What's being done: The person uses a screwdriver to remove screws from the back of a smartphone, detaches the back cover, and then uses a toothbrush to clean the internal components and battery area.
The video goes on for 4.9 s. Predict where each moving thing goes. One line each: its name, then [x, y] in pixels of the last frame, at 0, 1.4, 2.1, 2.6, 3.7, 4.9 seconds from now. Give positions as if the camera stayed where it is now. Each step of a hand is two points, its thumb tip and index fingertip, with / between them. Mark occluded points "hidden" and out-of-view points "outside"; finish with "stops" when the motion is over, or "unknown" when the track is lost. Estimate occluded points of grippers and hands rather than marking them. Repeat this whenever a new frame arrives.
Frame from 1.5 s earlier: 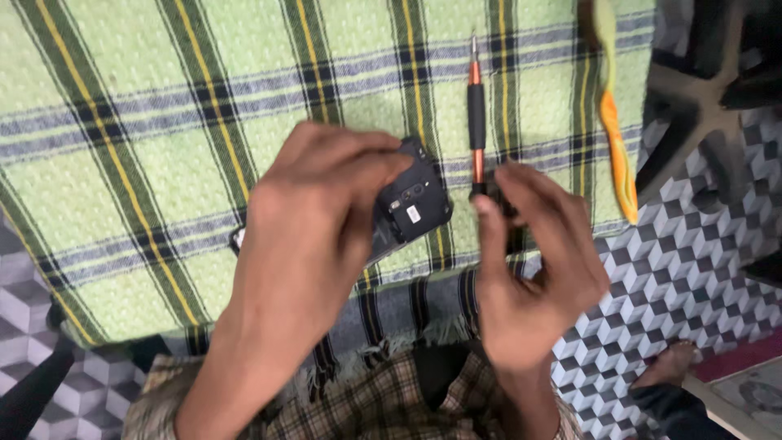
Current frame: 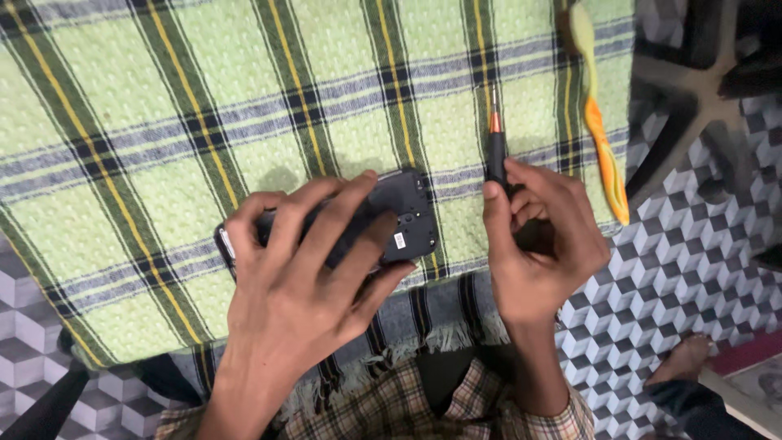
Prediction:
right hand: [496, 181]/[515, 167] [517, 89]/[523, 69] [439, 219]/[436, 203] [430, 225]/[419, 208] [420, 231]/[412, 199] [436, 258]/[439, 236]

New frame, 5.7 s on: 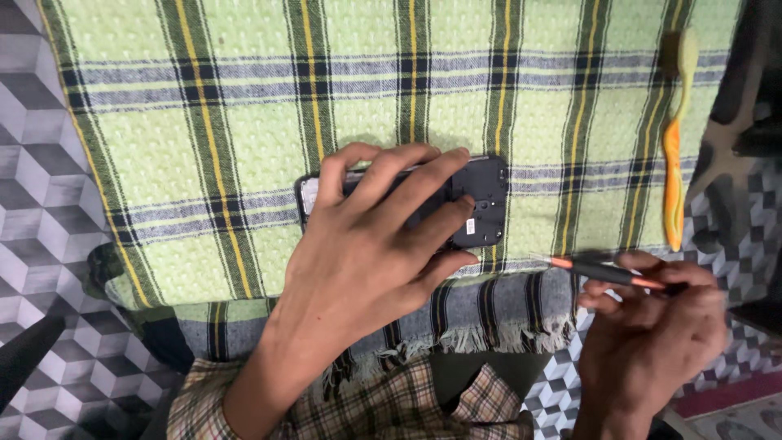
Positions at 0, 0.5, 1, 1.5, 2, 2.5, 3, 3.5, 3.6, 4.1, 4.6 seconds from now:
black and orange screwdriver: [604, 273] [576, 266] [584, 256] [589, 231] [578, 225] [589, 231] [586, 227] [587, 211] [586, 214] [568, 228] [568, 229]
right hand: [704, 290]/[652, 269] [595, 279]/[598, 269] [604, 264]/[599, 252] [615, 231]/[605, 229] [608, 220]/[596, 220] [623, 234]/[608, 237] [631, 206]/[610, 246] [631, 192]/[603, 238] [627, 197]/[601, 235] [601, 218]/[591, 232] [605, 217]/[596, 232]

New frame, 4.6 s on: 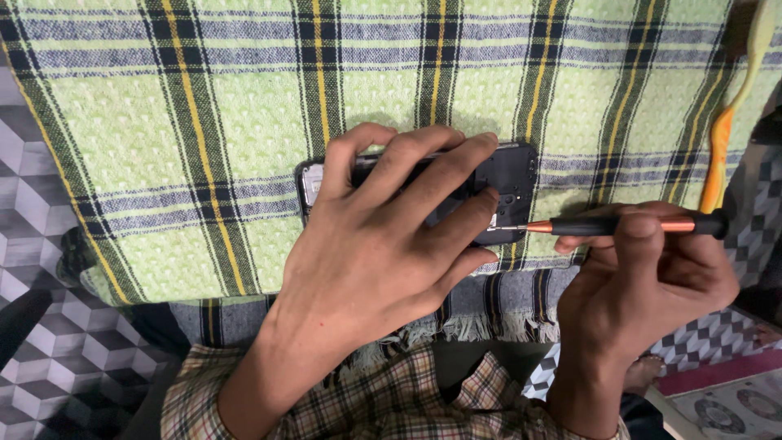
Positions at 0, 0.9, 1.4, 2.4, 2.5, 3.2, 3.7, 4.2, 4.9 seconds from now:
black and orange screwdriver: [601, 226] [608, 225] [607, 222] [616, 204] [617, 206] [611, 205] [612, 208] [612, 209] [673, 223]
left hand: [489, 272]/[474, 207] [489, 271]/[475, 207] [489, 270]/[475, 205] [492, 268]/[475, 207] [489, 268]/[476, 205] [489, 266]/[473, 206] [484, 267]/[470, 208] [484, 246]/[491, 224] [483, 247]/[482, 231]
right hand: [646, 215]/[631, 230] [652, 211]/[630, 227] [655, 207]/[635, 226] [668, 190]/[624, 231] [665, 191]/[624, 235] [657, 186]/[618, 231] [658, 189]/[627, 226] [659, 194]/[625, 235] [708, 236]/[662, 214]

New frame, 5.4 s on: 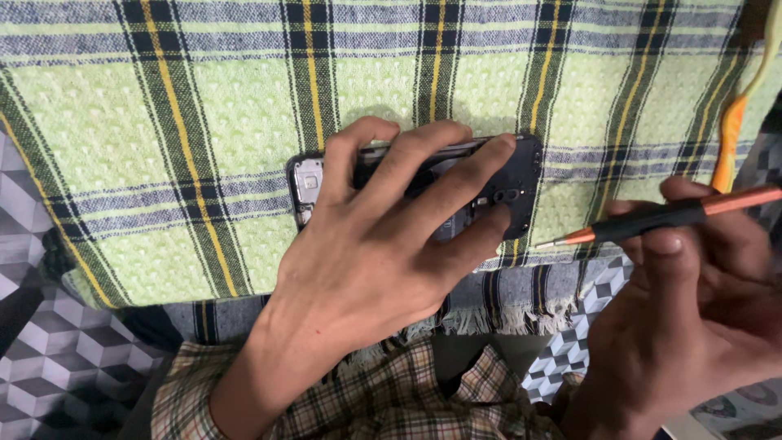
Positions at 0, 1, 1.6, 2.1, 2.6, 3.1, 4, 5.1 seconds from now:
black smartphone with exposed battery: [414, 194] [415, 197] [416, 197] [420, 191] [418, 192] [415, 186] [418, 158] [442, 151]
black and orange screwdriver: [657, 218] [620, 231] [609, 244] [592, 236] [600, 248] [588, 235] [596, 202] [637, 175]
left hand: [483, 245]/[492, 221] [495, 236]/[489, 198] [494, 247]/[477, 209] [487, 253]/[475, 206] [487, 259]/[482, 198] [492, 251]/[487, 187] [497, 232]/[512, 136] [485, 218]/[498, 80]
right hand: [663, 237]/[679, 221] [621, 248]/[725, 266] [583, 288]/[637, 238] [588, 277]/[624, 222] [593, 272]/[634, 251] [685, 316]/[604, 240] [591, 233]/[721, 250] [587, 196]/[761, 206]

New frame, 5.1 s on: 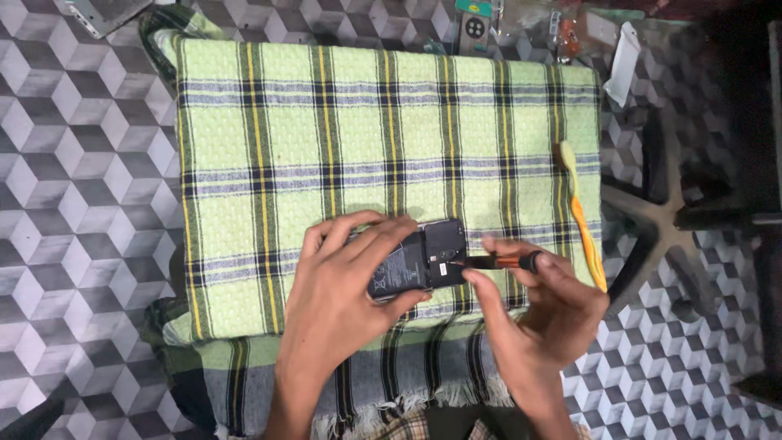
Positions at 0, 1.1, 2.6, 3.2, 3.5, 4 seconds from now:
black and orange screwdriver: [490, 262] [489, 278] [472, 266] [481, 264] stops
right hand: [475, 279]/[545, 267] [470, 282]/[533, 275] [459, 280]/[503, 263] [477, 262]/[525, 253] [477, 269]/[541, 260] [472, 268]/[533, 269]

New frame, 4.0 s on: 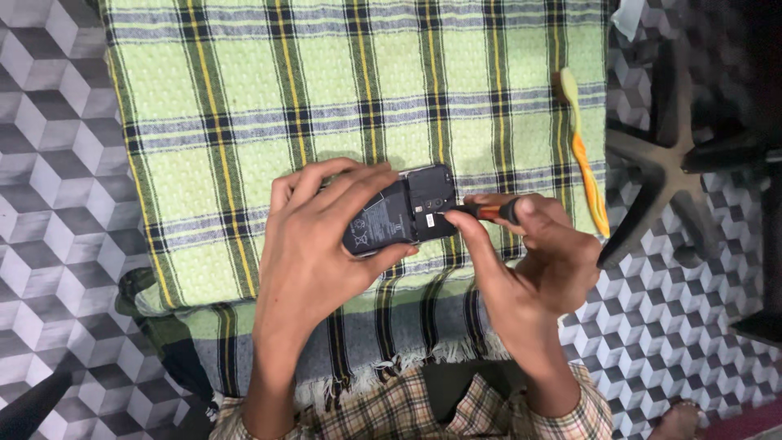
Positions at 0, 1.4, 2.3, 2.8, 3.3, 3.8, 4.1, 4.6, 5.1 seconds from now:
right hand: [463, 215]/[530, 210] [489, 220]/[545, 203] [484, 227]/[556, 214] [487, 225]/[549, 205] [471, 232]/[520, 210] [469, 234]/[539, 215] [482, 231]/[546, 194] [487, 217]/[554, 188] [485, 220]/[555, 194]

